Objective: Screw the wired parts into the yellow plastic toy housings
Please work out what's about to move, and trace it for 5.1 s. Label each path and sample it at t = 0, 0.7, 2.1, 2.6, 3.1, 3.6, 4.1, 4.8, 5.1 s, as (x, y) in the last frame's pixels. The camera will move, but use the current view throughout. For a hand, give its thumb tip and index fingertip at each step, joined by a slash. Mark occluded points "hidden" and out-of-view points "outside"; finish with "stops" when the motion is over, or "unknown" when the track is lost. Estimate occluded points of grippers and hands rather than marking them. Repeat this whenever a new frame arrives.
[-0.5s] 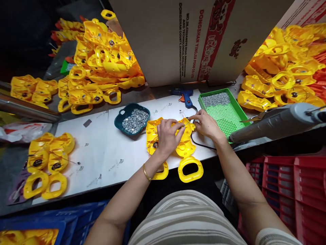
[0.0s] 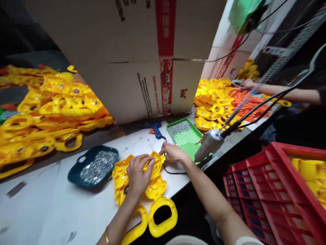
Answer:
yellow plastic toy housing with loop handle: (156, 186) (160, 189) (158, 186) (158, 186) (159, 183) (160, 181) (159, 180) (160, 184) (161, 181)
left hand: (153, 160)/(154, 159) (154, 169)/(160, 165) (155, 174)/(156, 174) (150, 191)/(144, 179) (155, 193)/(150, 179) (155, 186)/(152, 174) (153, 184)/(150, 182) (153, 186)/(151, 183) (146, 181)/(144, 173)
right hand: (163, 157)/(158, 157) (161, 169)/(163, 166) (161, 179)/(159, 172) (162, 185)/(163, 180) (159, 184)/(160, 181) (158, 185)/(159, 179) (155, 182)/(158, 183) (158, 155)/(147, 151) (156, 153)/(152, 153)

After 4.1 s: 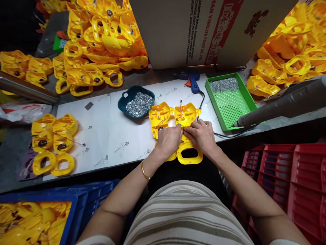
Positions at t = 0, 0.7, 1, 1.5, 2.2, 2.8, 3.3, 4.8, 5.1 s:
left hand: (181, 132)/(178, 130) (183, 133)/(180, 131) (178, 126)/(176, 119) (187, 115)/(186, 115) (187, 120)/(189, 105) (191, 124)/(192, 121) (192, 119)/(194, 121) (188, 147)/(184, 144) (188, 146)/(183, 144)
right hand: (185, 131)/(185, 133) (191, 108)/(180, 101) (189, 106)/(183, 105) (190, 106)/(184, 104) (193, 115)/(191, 116) (197, 116)/(194, 114) (200, 123)/(195, 116) (191, 137)/(191, 138) (193, 145)/(189, 137)

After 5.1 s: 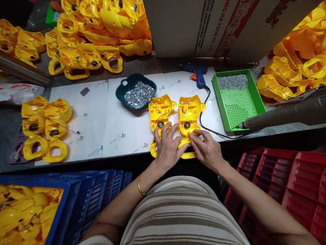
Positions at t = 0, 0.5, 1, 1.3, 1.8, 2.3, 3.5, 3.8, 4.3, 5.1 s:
yellow plastic toy housing with loop handle: (160, 124) (160, 124) (160, 127) (162, 126) (160, 126) (161, 131) (163, 128) (163, 128) (163, 130) (161, 131)
left hand: (187, 143)/(183, 141) (186, 143)/(182, 141) (160, 136)/(155, 126) (161, 140)/(156, 130) (161, 135)/(161, 132) (157, 132)/(158, 132) (161, 135)/(155, 119) (159, 134)/(154, 117) (161, 133)/(156, 116) (150, 138)/(150, 135)
right hand: (192, 143)/(189, 134) (194, 141)/(191, 131) (188, 131)/(184, 127) (159, 132)/(163, 129) (161, 128)/(163, 131) (163, 128)/(161, 125) (164, 130)/(165, 127) (163, 130)/(165, 127) (166, 131)/(166, 128) (162, 145)/(163, 141)

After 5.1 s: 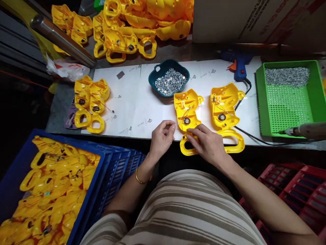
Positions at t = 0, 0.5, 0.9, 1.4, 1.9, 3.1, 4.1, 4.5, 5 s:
yellow plastic toy housing with loop handle: (188, 121) (188, 121) (188, 121) (188, 121) (188, 121) (188, 121) (192, 131) (195, 134) (195, 135)
left hand: (176, 126)/(175, 124) (184, 138)/(182, 136) (182, 135)/(183, 132) (186, 132)/(189, 134) (185, 141)/(179, 134) (182, 139)/(180, 136) (190, 124)/(190, 123) (193, 129)/(192, 124) (197, 120)/(200, 115)
right hand: (188, 135)/(187, 131) (185, 132)/(186, 132) (186, 133)/(182, 131) (184, 137)/(184, 133) (193, 129)/(191, 130) (195, 141)/(186, 131) (202, 118)/(200, 115) (204, 116)/(202, 116) (205, 118)/(198, 115)

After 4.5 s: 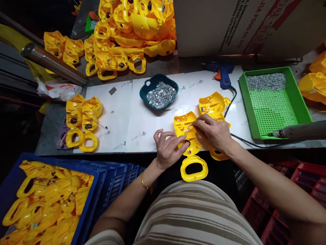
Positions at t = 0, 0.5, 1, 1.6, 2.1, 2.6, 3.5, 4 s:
grey electric screwdriver: (303, 132) (303, 132) (303, 132) (303, 132) (303, 132) (303, 132) outside outside
left hand: (186, 140)/(185, 135) (190, 130)/(192, 124) (188, 129)/(190, 127) (190, 129)/(191, 127) (189, 130)/(191, 127) (187, 127)/(188, 125) stops
right hand: (196, 126)/(195, 125) (197, 127)/(190, 125) (197, 128)/(192, 126) (196, 129)/(191, 128) (200, 128)/(193, 124) (254, 142)/(256, 130) (312, 76)/(319, 67) (322, 67)/(323, 65)

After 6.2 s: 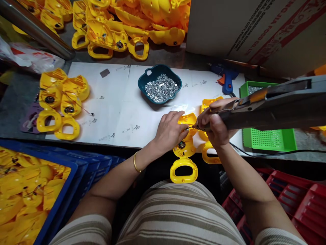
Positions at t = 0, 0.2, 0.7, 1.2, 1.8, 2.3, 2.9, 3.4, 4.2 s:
yellow plastic toy housing with loop handle: (184, 145) (184, 145) (184, 146) (179, 144) (178, 139) stops
yellow plastic toy housing with loop handle: (208, 133) (208, 133) (208, 133) (208, 133) (208, 133) (208, 133) (215, 131) (210, 132) (210, 132)
grey electric screwdriver: (265, 109) (262, 108) (288, 109) hidden outside outside outside outside outside
left hand: (187, 131)/(187, 128) (187, 131)/(187, 128) (187, 130)/(187, 126) (185, 130)/(186, 127) (190, 116)/(186, 114) (208, 108)/(205, 107) (234, 114)/(226, 112) (223, 116)/(224, 115) (223, 118)/(223, 114)

